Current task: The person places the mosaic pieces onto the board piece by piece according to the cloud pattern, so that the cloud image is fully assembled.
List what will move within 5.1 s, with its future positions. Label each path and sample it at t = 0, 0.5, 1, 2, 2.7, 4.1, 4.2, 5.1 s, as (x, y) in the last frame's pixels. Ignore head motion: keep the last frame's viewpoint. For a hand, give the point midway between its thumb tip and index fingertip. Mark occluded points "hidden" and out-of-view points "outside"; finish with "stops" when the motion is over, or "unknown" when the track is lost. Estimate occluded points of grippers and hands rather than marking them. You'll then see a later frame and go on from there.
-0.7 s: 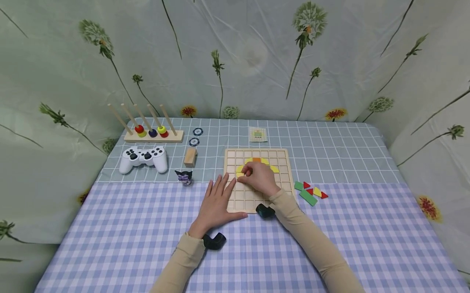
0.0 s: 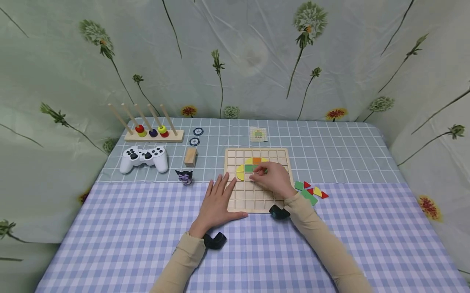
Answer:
green square tile: (299, 186) (299, 186) (300, 184) (256, 177) (249, 176) stops
green square tile: (305, 195) (305, 195) (305, 195) (305, 195) (305, 195) (304, 193) (304, 193) (283, 176)
right hand: (251, 176) (295, 175) (298, 186) (255, 179) (248, 175) (304, 196) (304, 196) (283, 179)

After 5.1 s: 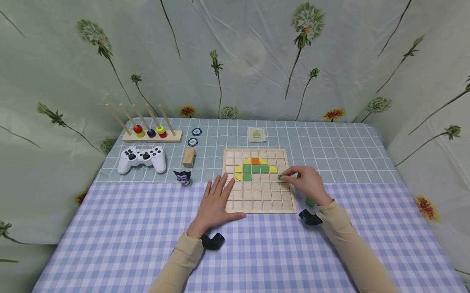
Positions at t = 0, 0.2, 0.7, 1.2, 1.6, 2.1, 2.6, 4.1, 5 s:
green square tile: (281, 176) (267, 176) (256, 178) stops
green square tile: (310, 202) (310, 202) (310, 202) (310, 202) (310, 202) (310, 202) (311, 199) (265, 177) (265, 177)
right hand: (281, 179) (266, 176) (255, 176) (256, 176) (272, 179) (305, 190) (308, 201) (265, 176) (270, 180)

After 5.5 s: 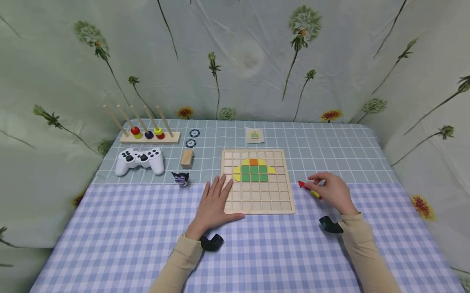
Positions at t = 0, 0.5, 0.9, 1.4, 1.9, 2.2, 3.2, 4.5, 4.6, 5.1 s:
yellow quarter-circle tile: (315, 194) (315, 191) (314, 191) (305, 187) (277, 179) (272, 178) stops
red triangle tile: (301, 184) (301, 184) (301, 184) (301, 184) hidden hidden hidden (288, 180) (280, 181) (252, 186)
right hand: (307, 183) (314, 193) (312, 193) (305, 188) (278, 179) (274, 177) (291, 174) (286, 184) (278, 185) (249, 187)

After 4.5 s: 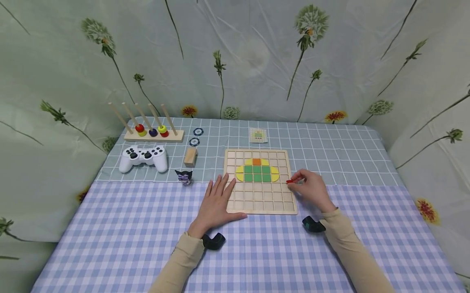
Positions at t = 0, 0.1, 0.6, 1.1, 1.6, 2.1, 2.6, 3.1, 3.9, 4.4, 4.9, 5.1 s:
red triangle tile: (291, 181) (283, 181) (255, 185) (249, 188) stops
red triangle tile: (310, 188) (310, 188) (310, 188) (310, 188) (310, 188) (310, 188) (310, 187) (310, 187) (285, 180) (260, 186) stops
right hand: (289, 184) (281, 185) (252, 186) (245, 187) (249, 189) (281, 185) (308, 187) (309, 189) (283, 184) (258, 188) stops

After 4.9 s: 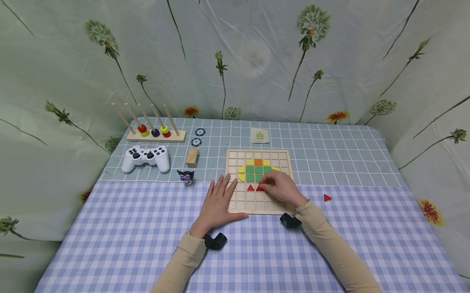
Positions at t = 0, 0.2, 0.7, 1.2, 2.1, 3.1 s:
red triangle tile: (328, 198) (328, 198) (328, 198) (327, 197) (325, 196) (291, 184)
right hand: (258, 187) (258, 188) (267, 192) (312, 191) (322, 199) (289, 188)

